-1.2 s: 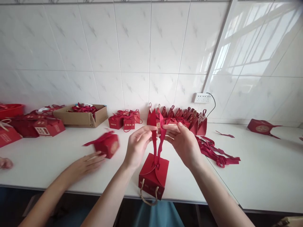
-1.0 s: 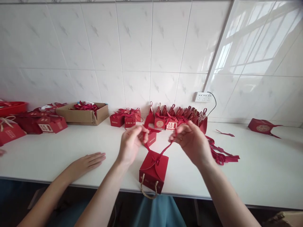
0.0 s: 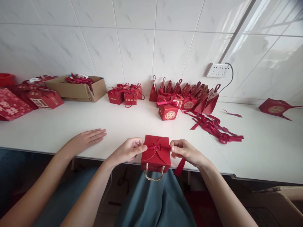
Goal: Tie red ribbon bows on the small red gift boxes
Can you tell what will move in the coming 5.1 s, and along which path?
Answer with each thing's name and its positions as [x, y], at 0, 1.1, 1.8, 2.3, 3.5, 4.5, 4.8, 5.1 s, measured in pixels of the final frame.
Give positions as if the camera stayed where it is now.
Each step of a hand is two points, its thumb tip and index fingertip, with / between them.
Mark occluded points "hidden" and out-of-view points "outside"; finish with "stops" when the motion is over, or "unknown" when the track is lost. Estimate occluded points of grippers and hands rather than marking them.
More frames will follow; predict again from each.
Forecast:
red satin ribbon: [156, 148] [158, 146] [155, 141] [154, 141] [153, 143] [154, 143] [157, 144] [156, 145]
left hand: [146, 145]/[138, 150] [143, 147]/[138, 152] [148, 145]/[149, 148] [154, 137]/[154, 142] [156, 133]/[153, 134] [155, 144]/[156, 150] [155, 139]/[156, 148] [154, 137]/[155, 148]
right hand: [169, 147]/[174, 154] [175, 146]/[176, 153] [160, 139]/[154, 139] [158, 141]/[160, 137] [156, 143]/[152, 146] [157, 140]/[155, 142] [160, 144]/[159, 142] [160, 147]/[157, 146]

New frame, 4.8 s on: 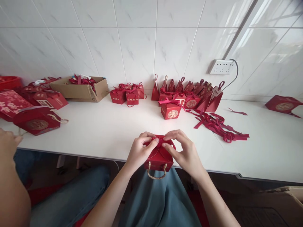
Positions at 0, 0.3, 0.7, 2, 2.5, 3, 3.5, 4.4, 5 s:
red gift box with rope handle: [158, 154] [158, 154] [157, 153] [155, 152] [151, 149] [152, 148] [152, 148] [154, 151] [156, 155]
red satin ribbon: [160, 143] [159, 144] [157, 141] [156, 145] [155, 144] [155, 145] [155, 145] [153, 145] [160, 146]
left hand: [158, 138]/[159, 147] [157, 136]/[158, 147] [151, 134]/[154, 144] [149, 147]/[148, 151] [149, 145]/[147, 152] [145, 144]/[144, 151] [144, 144]/[142, 151] [140, 142]/[137, 139] [152, 145]/[154, 147]
right hand: [163, 143]/[162, 141] [163, 146]/[160, 145] [167, 143]/[162, 145] [163, 144]/[170, 156] [160, 145]/[164, 154] [164, 144]/[168, 152] [166, 143]/[170, 151] [162, 131]/[164, 135] [148, 138]/[144, 140]

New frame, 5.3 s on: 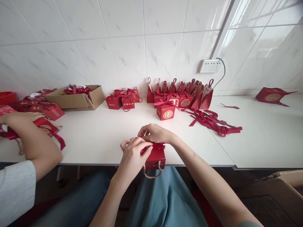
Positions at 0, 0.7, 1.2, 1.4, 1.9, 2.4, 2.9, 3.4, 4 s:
left hand: [149, 146]/[152, 147] [149, 145]/[153, 146] [150, 147]/[152, 147] [150, 146]/[153, 147] [150, 146]/[153, 145] [148, 145]/[151, 140] [143, 149]/[139, 158] [143, 146]/[139, 156] [141, 145]/[138, 155]
right hand: [143, 138]/[138, 139] [141, 140]/[135, 143] [143, 129]/[142, 133] [156, 127]/[157, 132] [154, 127]/[156, 128] [162, 137]/[165, 143] [159, 146]/[160, 147] [160, 139]/[170, 152] [159, 142]/[166, 150]

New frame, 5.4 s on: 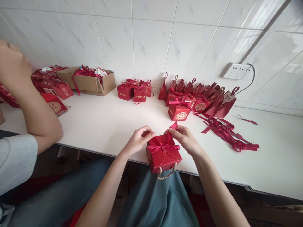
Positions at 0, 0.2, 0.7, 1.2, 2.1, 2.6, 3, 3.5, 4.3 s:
red gift box with rope handle: [163, 154] [163, 155] [164, 157] [173, 152] [179, 146] [177, 147] [176, 148] stops
red satin ribbon: [163, 146] [163, 148] [163, 152] [174, 147] [179, 140] [178, 140] [178, 142] [179, 143] [180, 145]
left hand: [156, 133]/[152, 137] [159, 131]/[155, 136] [157, 136]/[161, 139] [159, 145]/[159, 145] [170, 153]/[165, 165] [166, 126]/[159, 134] [169, 134]/[161, 143] [168, 137]/[161, 146] [169, 138]/[167, 139]
right hand: [168, 128]/[167, 133] [163, 130]/[163, 133] [176, 127]/[173, 128] [185, 160]/[187, 139] [191, 137]/[195, 149] [191, 135]/[194, 148] [191, 136]/[195, 150] [195, 137]/[195, 147] [182, 169]/[181, 165]

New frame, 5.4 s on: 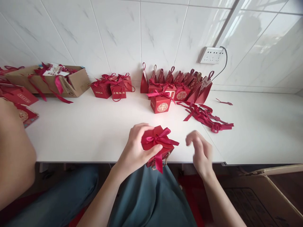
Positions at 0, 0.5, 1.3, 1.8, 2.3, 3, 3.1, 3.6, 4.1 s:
red gift box with rope handle: [158, 146] [156, 147] [155, 146] [154, 145] [154, 149] [154, 149] [153, 149] [153, 151] [150, 151]
red satin ribbon: [158, 139] [156, 140] [154, 140] [153, 140] [154, 143] [152, 143] [152, 143] [152, 145] [148, 146]
left hand: [156, 142]/[152, 132] [145, 138]/[138, 151] [143, 138]/[136, 151] [141, 137]/[135, 150] [140, 140]/[141, 140] [146, 140]/[143, 147] [146, 139]/[143, 145] [139, 143]/[140, 140] [134, 145]/[134, 143]
right hand: [192, 139]/[187, 150] [166, 127]/[173, 139] [169, 130]/[171, 142] [153, 159]/[147, 158] [154, 174]/[152, 174] [159, 167]/[166, 126] [158, 166]/[165, 127] [159, 172]/[163, 127] [154, 171]/[160, 129]

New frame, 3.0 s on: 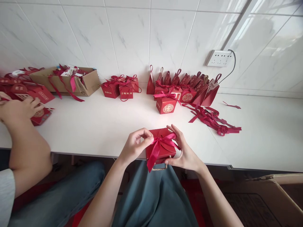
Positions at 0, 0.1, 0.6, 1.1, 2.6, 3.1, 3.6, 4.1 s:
red gift box with rope handle: [160, 146] [159, 146] [159, 147] [156, 148] [130, 142] [135, 138] [159, 143] [207, 135]
red satin ribbon: [159, 140] [158, 140] [158, 142] [154, 142] [132, 138] [141, 140] [167, 148] [230, 133]
left hand: [153, 136]/[150, 143] [152, 135]/[150, 141] [146, 139]/[146, 137] [141, 141]/[141, 139] [121, 134]/[118, 143] [134, 146]/[133, 148] [159, 154]/[161, 157] [165, 135]/[163, 139]
right hand: [164, 163]/[171, 125] [164, 162]/[171, 125] [164, 168]/[169, 126] [159, 167]/[165, 127] [134, 159]/[145, 126] [138, 158]/[155, 125] [161, 161]/[187, 131] [230, 162]/[230, 124]

